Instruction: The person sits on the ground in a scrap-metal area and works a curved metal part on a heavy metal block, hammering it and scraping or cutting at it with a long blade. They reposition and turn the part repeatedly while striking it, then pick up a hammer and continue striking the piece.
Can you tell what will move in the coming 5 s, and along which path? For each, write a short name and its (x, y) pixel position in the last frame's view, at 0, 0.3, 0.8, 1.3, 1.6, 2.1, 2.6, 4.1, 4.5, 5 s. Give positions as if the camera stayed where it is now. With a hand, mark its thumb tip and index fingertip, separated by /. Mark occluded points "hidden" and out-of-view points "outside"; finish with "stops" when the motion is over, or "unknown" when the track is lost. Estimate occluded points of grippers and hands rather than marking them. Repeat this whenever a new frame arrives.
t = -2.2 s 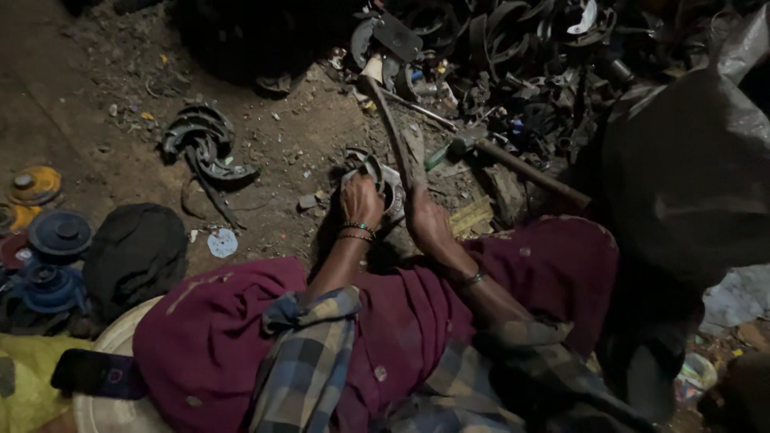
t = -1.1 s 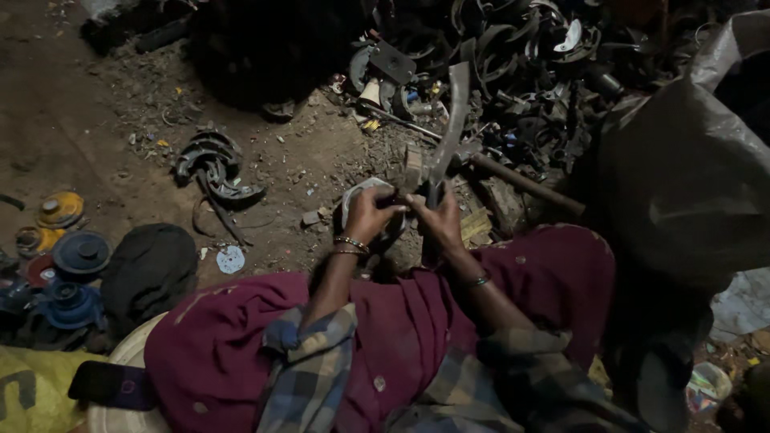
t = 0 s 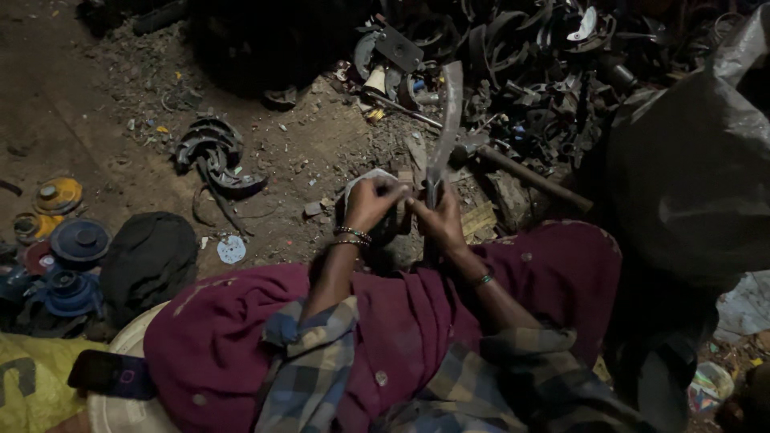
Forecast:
long curved metal blade: (448, 138) (442, 134) (420, 133) (454, 131) (431, 143) (388, 143) (366, 167) (455, 140) (413, 127) (409, 128)
curved metal brake shoe: (403, 189) (399, 197) (384, 187) (349, 165) (349, 166) (360, 175) (349, 174) (360, 176) stops
left hand: (404, 187)/(394, 183) (355, 180)/(347, 146) (362, 188)/(369, 162) (323, 161)/(315, 155) (321, 164)/(315, 158) (344, 178)/(334, 154) (350, 182)/(340, 161) (342, 158)/(342, 189) (347, 161)/(344, 192) (351, 163)/(349, 192)
right hand: (410, 200)/(422, 185) (407, 203)/(420, 188) (402, 207)/(411, 182) (420, 189)/(431, 174) (413, 191)/(415, 190) (399, 215)/(404, 189) (405, 229)/(397, 201) (420, 220)/(421, 204) (416, 215)/(423, 201) (415, 215)/(425, 204)

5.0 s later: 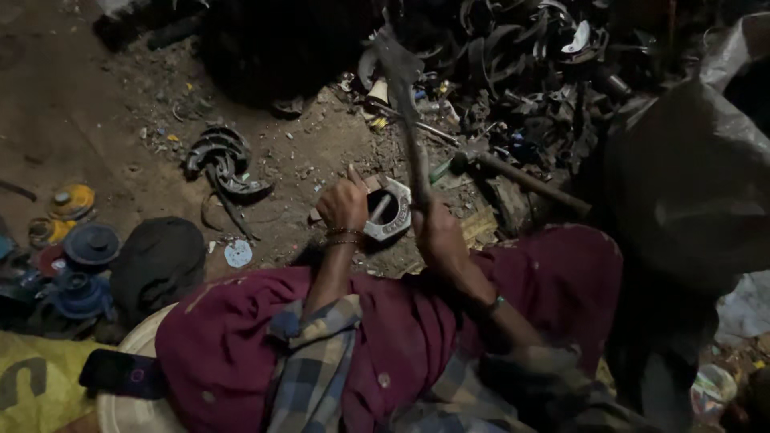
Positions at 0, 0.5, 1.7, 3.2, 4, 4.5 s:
long curved metal blade: (411, 135) (413, 133) (517, 129) (497, 135) (391, 171) (383, 176)
right hand: (418, 219)/(427, 208) (422, 216)/(429, 204) (432, 210)/(437, 195) (448, 202)/(443, 205) (413, 221)/(420, 209) (416, 218)/(419, 207)

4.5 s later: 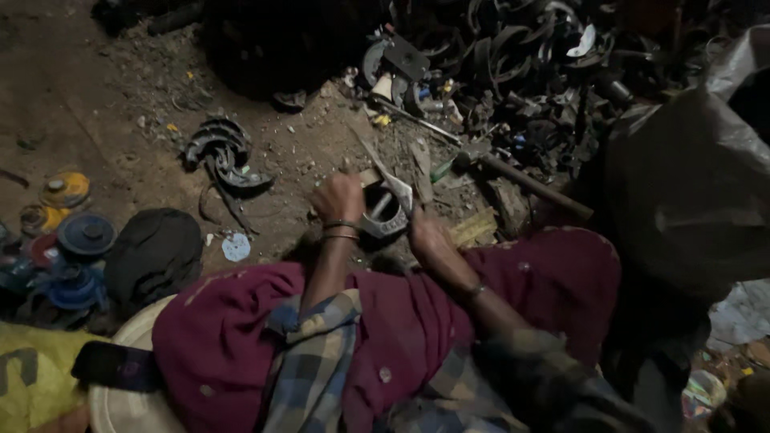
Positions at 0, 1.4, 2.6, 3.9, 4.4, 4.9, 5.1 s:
long curved metal blade: (385, 174) (500, 133) (406, 189) (405, 202) stops
curved metal brake shoe: (366, 178) (369, 185) (357, 166) (389, 191) (395, 190) (401, 179) (399, 177)
left hand: (348, 160)/(343, 191) (355, 165)/(346, 192) (317, 144)/(334, 160) (360, 162)/(362, 157) (401, 187)/(367, 149) (335, 164)/(326, 163) (339, 163)/(339, 171)
right hand: (416, 217)/(420, 206) (439, 199)/(445, 180) (402, 224)/(411, 220) (405, 207)/(409, 186) (410, 209)/(415, 182) (413, 203)/(418, 184) (412, 199)/(419, 181)

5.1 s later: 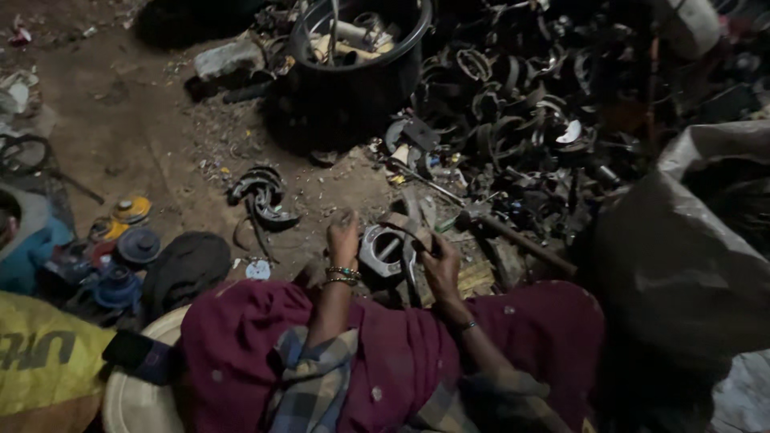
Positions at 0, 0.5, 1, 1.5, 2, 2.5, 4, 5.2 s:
left hand: (357, 207)/(356, 216) (384, 216)/(378, 206) (417, 229)/(389, 194) (403, 225)/(386, 194) (408, 224)/(382, 191) (389, 214)/(378, 194) (413, 230)/(387, 190) (396, 221)/(384, 203)
right hand: (417, 244)/(424, 230) (425, 251)/(430, 239) (425, 259)/(427, 239) (424, 253)/(428, 237) (424, 252)/(427, 237) (422, 254)/(427, 237) stops

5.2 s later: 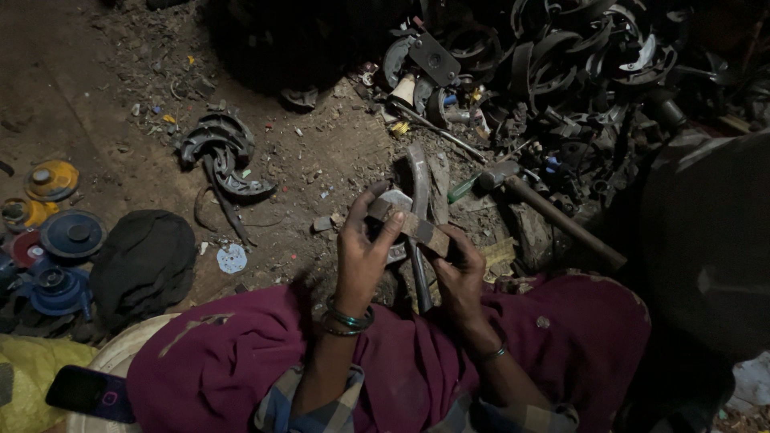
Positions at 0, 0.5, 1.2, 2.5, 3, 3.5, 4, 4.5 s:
long curved metal blade: (416, 229) (416, 229) (416, 229) (417, 221) (416, 212) (417, 216) (418, 216) (438, 159)
curved metal brake shoe: (411, 225) (412, 226) (414, 225) (364, 187) (361, 193) (365, 194) (376, 196) (376, 197)
left hand: (401, 216)/(385, 186) (375, 208)/(379, 188) (380, 208)/(383, 190) (327, 170)/(333, 197) (335, 164)/(340, 189) (335, 162)/(339, 189) (351, 166)/(351, 195) (357, 171)/(353, 203)
right hand: (431, 254)/(438, 227) (435, 258)/(438, 229) (432, 252)/(434, 227) (414, 247)/(427, 225) (408, 249)/(420, 240) (396, 258)/(407, 254) (399, 242)/(401, 247) (419, 238)/(428, 217)

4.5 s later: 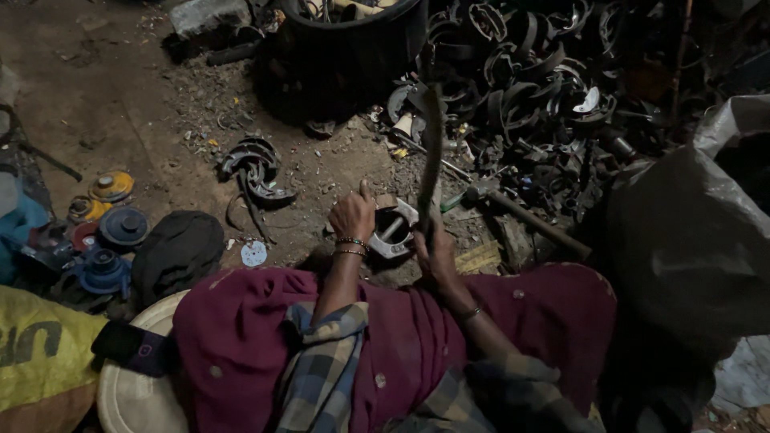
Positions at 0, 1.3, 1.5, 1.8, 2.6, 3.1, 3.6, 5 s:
long curved metal blade: (431, 168) (400, 200) (472, 183) (405, 193) (391, 199) (393, 200) (394, 201) hidden
right hand: (417, 236)/(424, 219) (415, 246)/(420, 234) (429, 238)/(435, 231) (419, 243)/(421, 244) (419, 243)/(424, 236) (417, 246)/(420, 237) (417, 247)/(423, 229) (415, 240)/(422, 230)

